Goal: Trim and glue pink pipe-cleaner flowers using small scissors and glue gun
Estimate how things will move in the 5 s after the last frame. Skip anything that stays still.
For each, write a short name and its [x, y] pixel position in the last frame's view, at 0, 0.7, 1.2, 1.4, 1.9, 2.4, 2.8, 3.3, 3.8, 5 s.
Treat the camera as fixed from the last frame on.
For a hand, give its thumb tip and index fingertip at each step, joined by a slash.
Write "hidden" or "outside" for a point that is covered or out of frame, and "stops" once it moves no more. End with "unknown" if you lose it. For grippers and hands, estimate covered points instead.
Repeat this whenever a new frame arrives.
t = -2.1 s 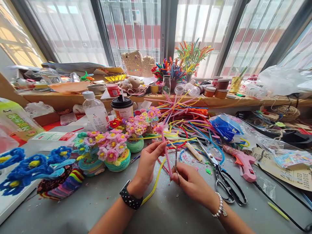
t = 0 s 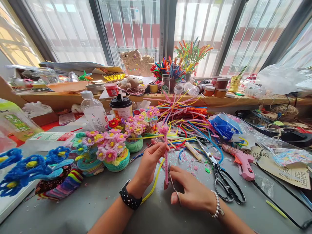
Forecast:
small metal scissors: [172, 182] [170, 177] [170, 175] [171, 174] [172, 180] [171, 176] [171, 174] [171, 172] [172, 178] [173, 172]
left hand: [166, 145]/[169, 151] [163, 143]/[165, 145] [160, 141]/[162, 143] [159, 141]/[162, 143] [166, 144]/[168, 148] [166, 145]/[169, 149] [164, 144]/[166, 146] [161, 142]/[164, 143] [168, 145]/[170, 149] [164, 143]/[166, 144]
right hand: [168, 203]/[167, 192] [162, 188]/[174, 193] [166, 182]/[176, 194] [165, 180]/[177, 193] [170, 196]/[171, 191] [166, 189]/[176, 190] [164, 182]/[177, 189] [164, 179]/[178, 190] [168, 191]/[175, 190] [167, 179]/[179, 190]

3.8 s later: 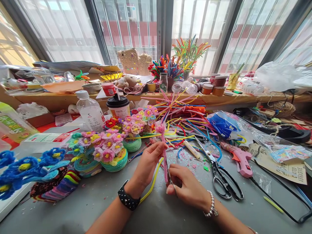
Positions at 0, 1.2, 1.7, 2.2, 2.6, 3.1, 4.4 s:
pink pipe-cleaner flower with stem: [164, 146] [161, 144] [165, 147] [163, 144] [160, 143] [161, 143] [174, 144]
small metal scissors: [170, 177] [171, 171] [170, 177] [170, 172] [175, 166] [182, 161] [179, 160]
left hand: [165, 144]/[168, 148] [161, 142]/[164, 143] [165, 145]/[169, 149] [163, 143]/[166, 145] [160, 141]/[163, 141] [161, 142]/[165, 142] [176, 155]/[174, 154]
right hand: [166, 191]/[173, 189] [164, 179]/[178, 189] [165, 190]/[171, 187] [163, 180]/[179, 185] [169, 170]/[183, 182] [176, 163]/[190, 181] [169, 167]/[172, 174]

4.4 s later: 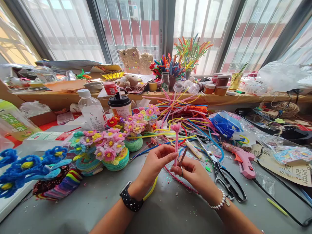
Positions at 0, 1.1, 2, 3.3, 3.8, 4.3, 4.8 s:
pink pipe-cleaner flower with stem: [176, 144] [163, 137] [159, 136] [159, 136] [156, 135] [157, 135] [163, 137]
small metal scissors: [181, 161] [176, 180] [177, 177] [174, 176] [174, 174] [174, 175] [174, 176]
left hand: [178, 155]/[177, 154] [165, 145]/[165, 142] [162, 142]/[161, 139] [161, 142]/[160, 140] [159, 140]/[157, 138] [160, 140]/[158, 138] [167, 145]/[165, 143]
right hand: [171, 168]/[174, 174] [184, 197]/[176, 202] [184, 194]/[181, 202] [178, 189]/[178, 201] [170, 186]/[182, 194] [173, 185]/[181, 200] [185, 196]/[172, 201]

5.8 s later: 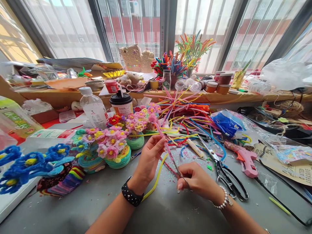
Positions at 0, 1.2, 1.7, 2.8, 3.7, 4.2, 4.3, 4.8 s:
pink pipe-cleaner flower with stem: [161, 135] [165, 136] [160, 133] [163, 135] [166, 136] [170, 138] [169, 137] [162, 134]
left hand: [164, 141]/[163, 138] [169, 143]/[168, 140] [164, 140]/[162, 138] [169, 142]/[167, 141] [169, 144]/[168, 143] [173, 146]/[173, 147] [172, 145]/[172, 146] [166, 142]/[165, 140]
right hand: [172, 185]/[189, 187] [182, 191]/[181, 194] [171, 182]/[189, 187] [172, 186]/[186, 187] [181, 191]/[184, 192] [187, 197]/[176, 193] [186, 198]/[177, 194] [171, 189]/[190, 187]

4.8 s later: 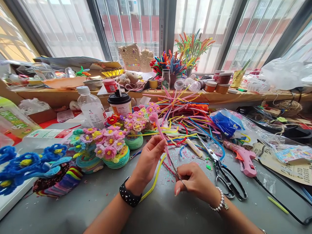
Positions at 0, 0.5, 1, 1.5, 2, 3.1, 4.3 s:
left hand: [165, 142]/[164, 140] [170, 145]/[169, 145] [168, 143]/[166, 143] [168, 143]/[167, 144] [168, 144]/[168, 145] [166, 142]/[165, 144] [166, 142]/[165, 144]
right hand: [169, 190]/[188, 187] [183, 193]/[177, 193] [167, 191]/[181, 190] [165, 191]/[182, 188] [168, 191]/[181, 189] [165, 186]/[181, 188] [166, 181]/[189, 181]

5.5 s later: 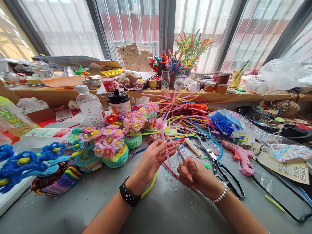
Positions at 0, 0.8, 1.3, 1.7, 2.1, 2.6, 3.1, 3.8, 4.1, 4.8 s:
pink pipe-cleaner flower with stem: [165, 142] [166, 144] [170, 148] [171, 148] [173, 149] [171, 145] [170, 144] [169, 145] [164, 141] [168, 141]
small metal scissors: [184, 161] [190, 151] [191, 151] [192, 148] [194, 148] [191, 149] [190, 150] [185, 155] [187, 153] [185, 156]
left hand: [168, 144]/[168, 144] [169, 146]/[167, 149] [172, 149]/[169, 153] [172, 150]/[170, 155] [175, 151]/[173, 154] [174, 147]/[170, 150] [172, 147]/[168, 149] [173, 145]/[169, 149] [169, 142]/[167, 144] [172, 147]/[170, 147]
right hand: [187, 157]/[191, 177] [189, 146]/[192, 168] [187, 146]/[189, 166] [192, 143]/[190, 163] [196, 141]/[193, 161] [188, 147]/[188, 169] [183, 149]/[184, 167] [178, 157]/[181, 173] [179, 156]/[179, 169] [173, 161]/[176, 168]

